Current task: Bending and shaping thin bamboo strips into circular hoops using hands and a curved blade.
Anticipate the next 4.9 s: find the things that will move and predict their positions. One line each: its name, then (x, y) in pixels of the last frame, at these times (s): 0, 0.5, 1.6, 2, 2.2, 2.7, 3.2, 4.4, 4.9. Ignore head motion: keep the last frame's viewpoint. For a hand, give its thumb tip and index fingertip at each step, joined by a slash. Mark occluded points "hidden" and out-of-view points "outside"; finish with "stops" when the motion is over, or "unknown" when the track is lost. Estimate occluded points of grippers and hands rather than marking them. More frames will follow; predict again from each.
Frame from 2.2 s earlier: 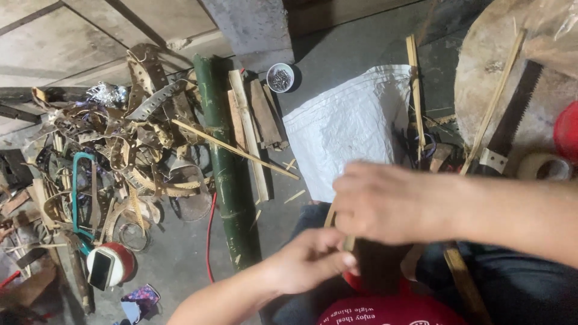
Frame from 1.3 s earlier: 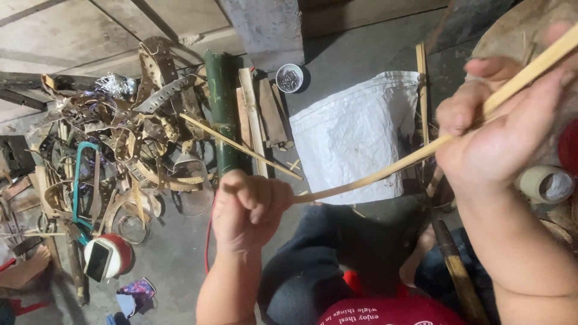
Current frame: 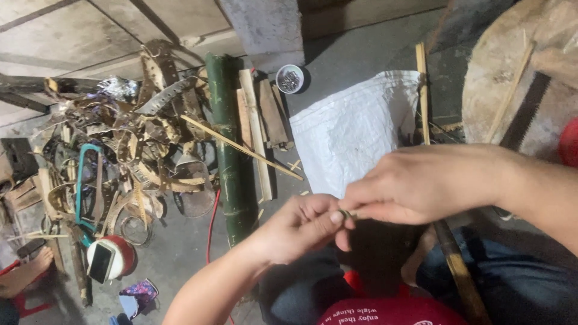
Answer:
flexible bamboo strip with green skin: (350, 215) (331, 136) (358, 59) (359, 56) (367, 60) (394, 80) (439, 112) (428, 85) (435, 91)
thin tangled red wire: hidden hidden hidden hidden (464, 185) (415, 150) (396, 172) (391, 155) (396, 162)
left hand: (343, 217)/(353, 226) (314, 154)/(321, 167) (291, 144)/(296, 140) (295, 142)/(301, 144) (299, 146)/(309, 142) (347, 143)/(361, 151) (355, 150)/(370, 164) (322, 147)/(343, 157) (327, 153)/(350, 162)
right hand: (364, 223)/(361, 228) (331, 145)/(335, 124) (426, 167)/(431, 184) (434, 186)/(439, 186) (466, 161)/(465, 162) (437, 164)/(432, 167) (411, 155)/(406, 158) (402, 183)/(409, 167) (394, 183)/(393, 180)

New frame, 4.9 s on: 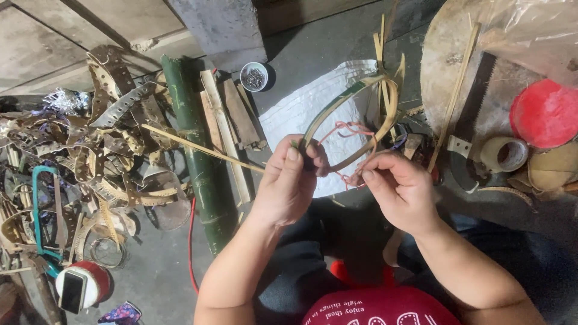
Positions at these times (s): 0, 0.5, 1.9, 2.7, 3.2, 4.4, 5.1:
flexible bamboo strip with green skin: (387, 79) (401, 88) (397, 107) (399, 113) (403, 120) (372, 78) (371, 74)
thin tangled red wire: (359, 152) (366, 163) (370, 167) (367, 185) (370, 173) (344, 169) (350, 155)
left hand: (291, 150)/(315, 157) (301, 155)/(325, 164) (316, 168)/(337, 174) (328, 174)/(343, 179) (332, 172)/(344, 180) (283, 146)/(306, 153) (282, 163)/(306, 164)
right hand: (360, 172)/(359, 170) (362, 179)/(361, 190) (379, 205)/(376, 158) (357, 219)/(357, 194) (392, 157)/(383, 152) (428, 160)/(423, 135) (370, 171)/(372, 165)

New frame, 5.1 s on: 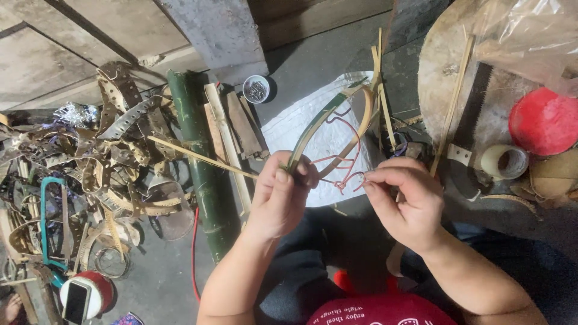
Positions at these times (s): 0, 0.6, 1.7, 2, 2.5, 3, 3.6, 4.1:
flexible bamboo strip with green skin: (364, 88) (361, 85) (377, 95) (388, 118) (374, 97) (343, 145) (328, 166) (328, 154)
thin tangled red wire: (347, 164) (345, 164) (346, 175) (353, 179) (347, 174) (360, 166) (377, 143) (369, 181)
left hand: (281, 172)/(304, 174) (281, 174)/(306, 175) (294, 174)/(317, 178) (314, 177)/(333, 183) (284, 167)/(307, 174) (296, 147)/(308, 155) (278, 106)/(275, 106) (362, 197)/(355, 162)
right hand: (366, 180)/(368, 174) (353, 184)/(352, 184) (358, 172)/(361, 165) (382, 183)/(372, 189) (352, 198)/(359, 178) (369, 164)/(363, 166) (384, 153)/(384, 150) (372, 176)/(370, 173)

